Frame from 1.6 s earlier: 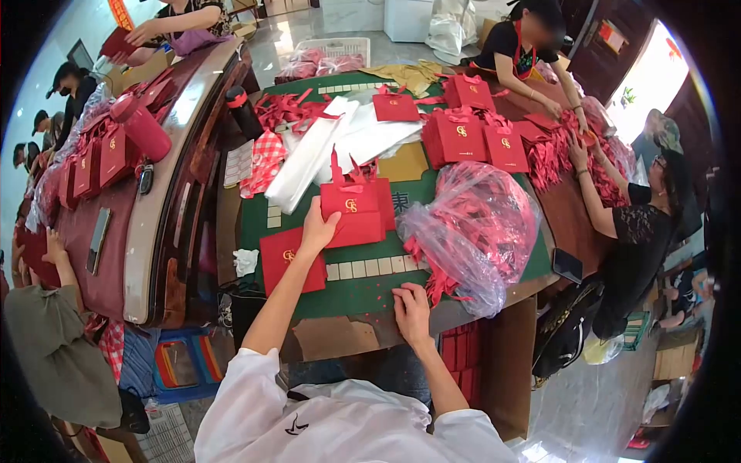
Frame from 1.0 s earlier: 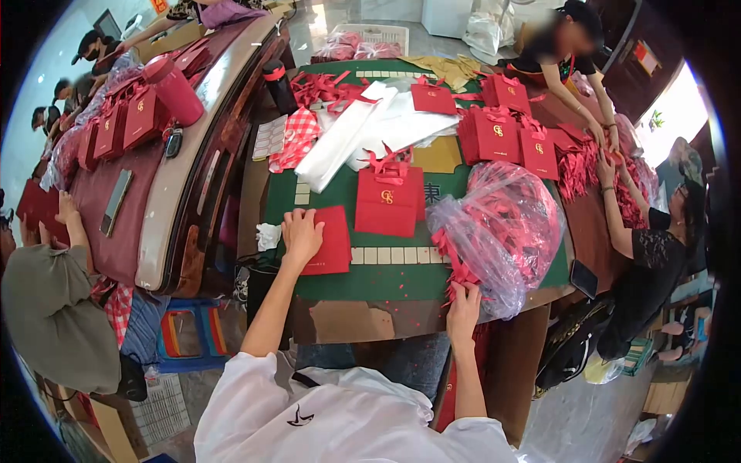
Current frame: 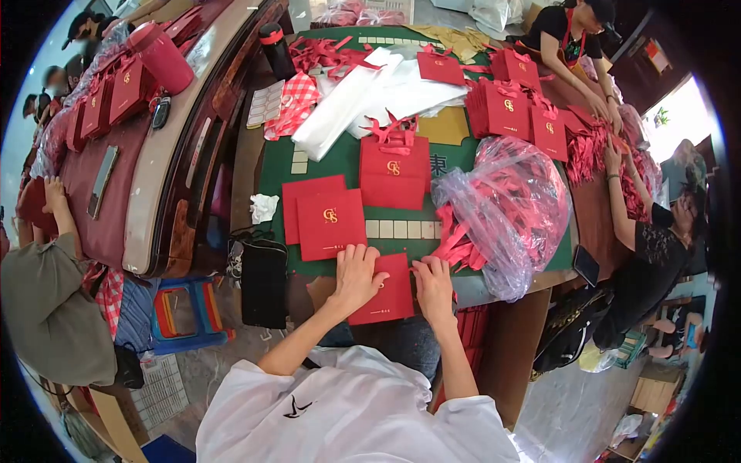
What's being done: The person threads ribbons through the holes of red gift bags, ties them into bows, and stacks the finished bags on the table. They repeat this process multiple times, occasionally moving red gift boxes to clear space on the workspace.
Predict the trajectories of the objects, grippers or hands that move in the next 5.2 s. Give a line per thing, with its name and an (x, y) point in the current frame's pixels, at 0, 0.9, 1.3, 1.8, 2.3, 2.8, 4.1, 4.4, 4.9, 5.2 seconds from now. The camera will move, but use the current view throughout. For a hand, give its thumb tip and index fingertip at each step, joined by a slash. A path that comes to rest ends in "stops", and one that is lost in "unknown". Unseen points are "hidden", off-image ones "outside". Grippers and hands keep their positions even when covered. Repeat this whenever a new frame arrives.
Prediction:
red ribbon: (440, 253) (435, 264) (431, 264) (402, 272) (407, 286) (403, 276) (406, 269) stops
left hand: (385, 276)/(377, 256) (389, 279)/(391, 265) (392, 276)/(398, 267) (387, 281)/(392, 271) (395, 284)/(398, 279) (391, 280)/(385, 272) (372, 285)/(368, 279) (368, 273)/(363, 267) (364, 266)/(365, 257) (364, 265)/(363, 259)
right hand: (416, 272)/(416, 266) (402, 277)/(409, 279) (399, 275)/(407, 276) (407, 266)/(409, 262) (401, 273)/(401, 281) (420, 272)/(426, 271) (381, 286)/(384, 271) (374, 278)/(377, 271) (377, 268)/(383, 268) (376, 273)/(382, 274)

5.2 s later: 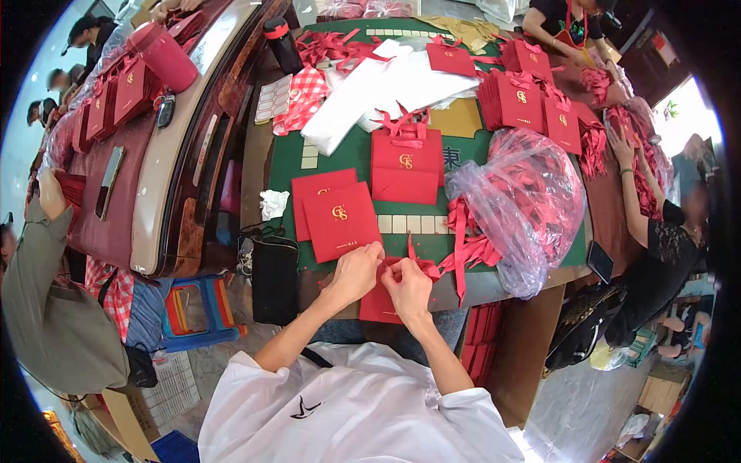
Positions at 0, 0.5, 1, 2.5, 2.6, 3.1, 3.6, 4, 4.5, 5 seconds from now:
red gift bag with gold logo: (389, 292) (398, 293) (399, 297) (402, 304) (402, 304) (405, 301) (408, 291) (398, 296) (373, 269) (394, 284)
red ribbon: (425, 266) (426, 264) (408, 267) (422, 296) (420, 296) (420, 298) (426, 278) (422, 247) (397, 214) (409, 234)
red ribbon: hidden hidden hidden hidden hidden hidden hidden hidden (451, 262) (435, 257)
left hand: (377, 262)/(376, 256) (379, 264)/(380, 260) (390, 275)/(386, 266) (402, 258)/(396, 254) (404, 258)/(399, 254) (409, 262)/(408, 256) (391, 280)/(386, 257) (380, 301)/(375, 276) (356, 278)/(359, 250) (414, 311)/(413, 275)
right hand: (389, 270)/(396, 271) (389, 272)/(397, 273) (407, 266)/(408, 260) (419, 256)/(424, 254) (414, 258)/(416, 256) (415, 250)/(413, 252) (434, 238)/(432, 244) (440, 216)/(435, 220) (446, 267)/(445, 260) (444, 265)/(448, 261)

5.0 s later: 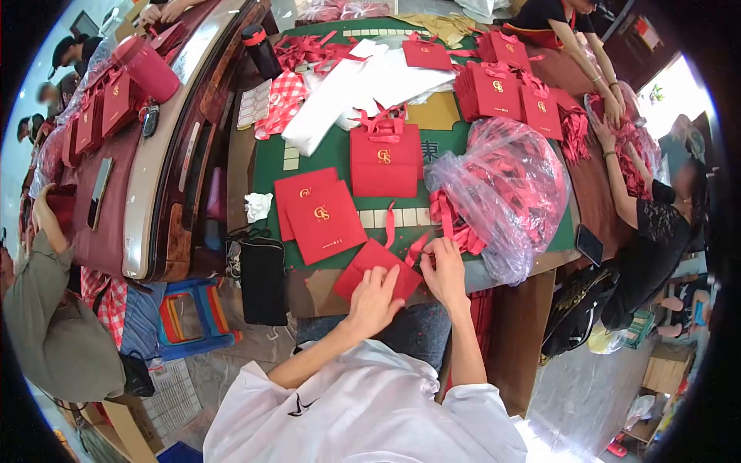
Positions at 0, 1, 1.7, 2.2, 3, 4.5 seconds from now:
red gift bag with gold logo: (376, 275) (386, 294) (386, 295) (385, 295) (377, 289) (383, 266)
red ribbon: (390, 227) (384, 241) (385, 242) (384, 240) (391, 241) (383, 213)
red ribbon: (417, 248) (438, 261) (440, 260) (439, 258) (420, 283) (403, 276)
left hand: (400, 303)/(396, 266) (390, 277)/(393, 264) (392, 280)/(397, 269) (389, 279)/(392, 268) (393, 279)/(397, 276) (390, 293)/(392, 291)
right hand: (427, 255)/(430, 251) (403, 277)/(408, 278) (400, 275)/(406, 277) (400, 275)/(407, 272) (405, 271)/(407, 269) (408, 233)/(412, 233)

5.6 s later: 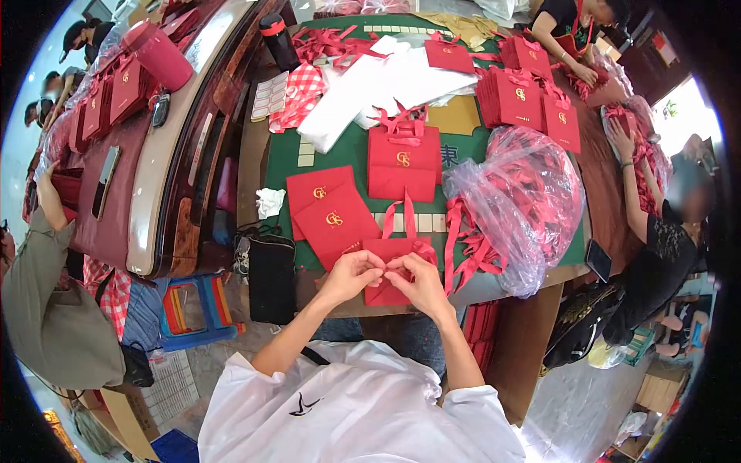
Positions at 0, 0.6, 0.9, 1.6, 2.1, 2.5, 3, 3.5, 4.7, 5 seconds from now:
red gift bag with gold logo: (397, 273) (396, 274) (398, 277) (406, 280) (402, 297) (400, 296) (405, 293) (401, 293) (403, 295) (397, 288)
red ribbon: (399, 216) (399, 216) (402, 218) (408, 220) (412, 234) (413, 232) (400, 232) (399, 229) (426, 243) (419, 228)
red ribbon: (424, 252) (425, 251) (428, 256) (436, 265) (428, 301) (417, 298) (418, 288) (416, 286) (431, 260) (424, 246)
left hand: (382, 270)/(381, 268) (374, 251)/(376, 240) (376, 251)/(379, 244) (386, 253)/(384, 247) (393, 274)/(391, 268) (391, 267)/(390, 262) (393, 252)/(392, 243) (404, 250)/(399, 247) (400, 297)/(393, 260) (393, 288)/(387, 252)
right hand: (389, 275)/(391, 267) (389, 255)/(396, 254) (387, 259)/(394, 260) (393, 262)/(399, 258) (402, 263)/(402, 264) (397, 254)/(399, 256) (422, 241)/(430, 244) (416, 247)/(416, 246) (443, 219)/(439, 222) (443, 214)/(442, 210)

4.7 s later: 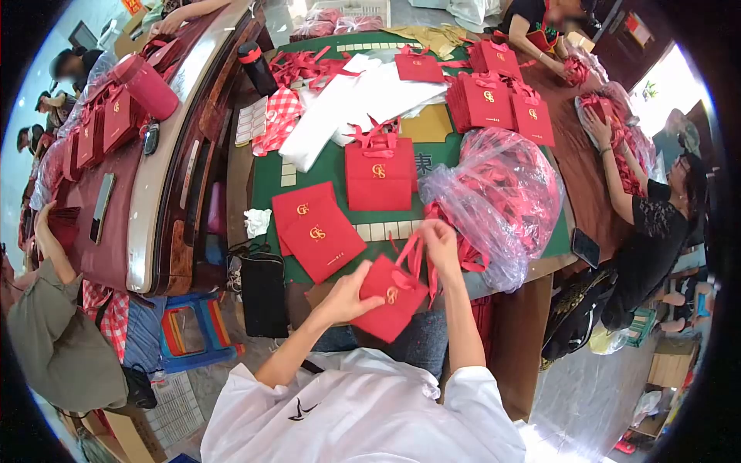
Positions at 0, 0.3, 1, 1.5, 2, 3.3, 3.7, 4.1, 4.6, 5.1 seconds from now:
red gift bag with gold logo: (388, 299) (381, 292) (380, 178) stops
red gift bag with gold logo: (322, 240) (322, 240) (322, 240) (329, 248) (375, 287) (381, 294) (369, 287) (377, 288) (369, 278) (377, 280)
red ribbon: (408, 249) (399, 235) (374, 131) hidden hidden hidden hidden hidden hidden hidden
red ribbon: (412, 264) (404, 251) (379, 146) stops
red ribbon: (433, 275) (433, 275) (432, 254) (433, 255) (426, 246) (424, 245) (424, 245) (405, 271) (397, 274) (403, 264)
left hand: (385, 301)/(376, 267) (377, 292)/(368, 259) (365, 188)/(342, 162) (335, 243)/(313, 214) (385, 281)/(374, 255) (390, 278)/(386, 268) (394, 279)/(395, 275) (397, 281)/(391, 274) (382, 256)/(374, 249) (396, 285)/(401, 281)
right hand: (421, 223)/(417, 227) (420, 219)/(419, 215) (440, 293)/(431, 285) (436, 301)/(431, 293) (402, 280)/(406, 275) (407, 262)/(409, 258) (400, 269)/(403, 274) (400, 245)/(405, 248) (411, 304)/(417, 298) (402, 257)/(399, 261)

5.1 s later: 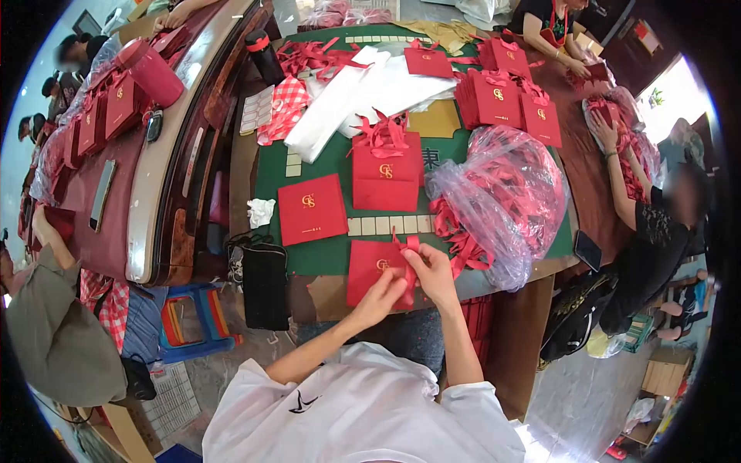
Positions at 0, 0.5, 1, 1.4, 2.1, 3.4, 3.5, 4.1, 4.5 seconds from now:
red gift bag with gold logo: (380, 273) (380, 273) (380, 273) (380, 278) (381, 294) (397, 279) stops
red ribbon: (409, 259) (404, 280) (414, 254) (421, 255) (425, 271) (425, 252) stops
left hand: (400, 280)/(405, 276) (367, 280)/(373, 274) (376, 279)/(376, 268) (366, 257)/(368, 240) (370, 262)/(373, 259) (377, 257)/(382, 248) stops
right hand: (408, 253)/(405, 256) (422, 269)/(429, 268) (380, 276)/(381, 269) (385, 266)/(387, 263) (382, 275)/(387, 274) (391, 268)/(396, 269) stops

